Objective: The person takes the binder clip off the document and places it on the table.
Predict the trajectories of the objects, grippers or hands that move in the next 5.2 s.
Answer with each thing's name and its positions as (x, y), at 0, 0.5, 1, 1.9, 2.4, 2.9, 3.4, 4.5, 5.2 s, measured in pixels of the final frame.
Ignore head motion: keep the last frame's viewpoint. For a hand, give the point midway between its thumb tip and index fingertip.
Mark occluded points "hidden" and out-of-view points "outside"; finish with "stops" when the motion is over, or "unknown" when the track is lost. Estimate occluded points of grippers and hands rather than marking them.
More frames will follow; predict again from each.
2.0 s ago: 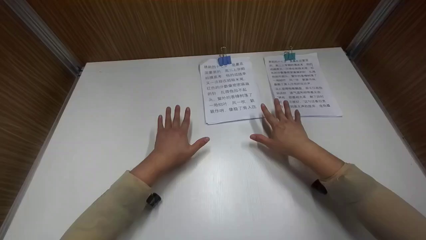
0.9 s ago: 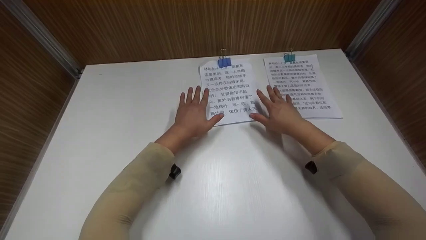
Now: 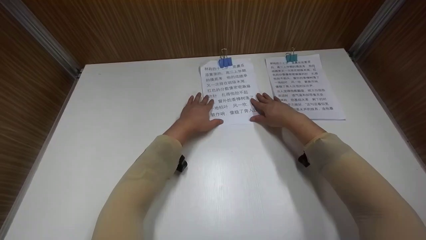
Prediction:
large-print paper stack: (231, 91) (230, 90) (230, 101) (228, 121) (226, 131) (227, 134) (230, 133) stops
blue binder clip: (226, 62) (226, 61) (226, 69) (225, 85) (224, 94) stops
left hand: (221, 108) (219, 109) (218, 120) (214, 142) (214, 155) stops
right hand: (255, 107) (254, 109) (254, 121) (254, 145) (254, 156) (255, 157) (265, 101) (251, 95) (251, 102)

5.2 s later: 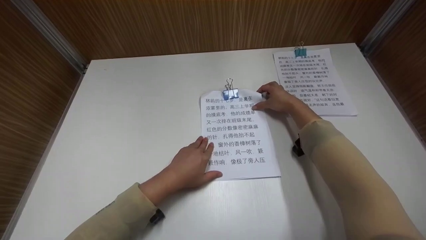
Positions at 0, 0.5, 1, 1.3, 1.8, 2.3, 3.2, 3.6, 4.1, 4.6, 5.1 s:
large-print paper stack: (238, 133) (239, 132) (238, 130) (238, 132) (237, 131) (237, 129) (238, 136) (236, 138) (238, 139) stops
left hand: (221, 156) (221, 156) (221, 156) (220, 156) (221, 156) (218, 155) (217, 77) (226, 72) (231, 76) stops
right hand: (258, 100) (260, 100) (258, 93) (255, 85) (256, 89) (259, 84) (260, 87) (261, 90) stops

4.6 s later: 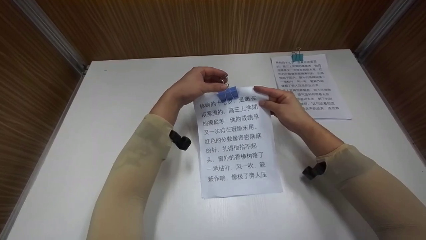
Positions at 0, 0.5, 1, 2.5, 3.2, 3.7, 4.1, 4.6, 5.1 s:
blue binder clip: (228, 93) (228, 92) (199, 83) (137, 113) (134, 115) stops
left hand: (231, 81) (231, 77) (197, 70) (135, 100) (133, 101) (132, 101) (129, 97) (158, 94) (210, 122)
right hand: (260, 94) (258, 95) (258, 96) (261, 94) (261, 94) (261, 94) (261, 93) (261, 93) (261, 123)

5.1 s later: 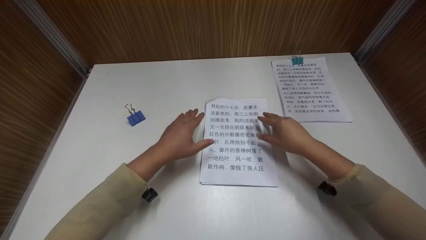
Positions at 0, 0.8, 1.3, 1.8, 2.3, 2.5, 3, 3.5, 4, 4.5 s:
large-print paper stack: (237, 141) (237, 139) (227, 134) (210, 131) (196, 131) (191, 131) (184, 132) stops
left hand: (211, 125) (224, 148) (216, 143) (198, 142) (183, 142) (180, 142) (173, 142) (171, 142) (172, 142) (184, 126)
right hand: (262, 126) (260, 150) (250, 143) (231, 139) (217, 138) (213, 138) (206, 138) (204, 138) (215, 129) (276, 103)

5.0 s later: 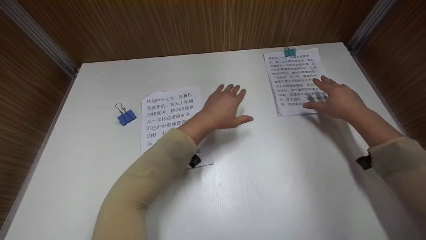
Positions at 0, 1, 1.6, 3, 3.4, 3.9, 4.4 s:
small-print paper stack with teal clip: (302, 81) (300, 81) (293, 84) (259, 110) (251, 117) (246, 123) (246, 123)

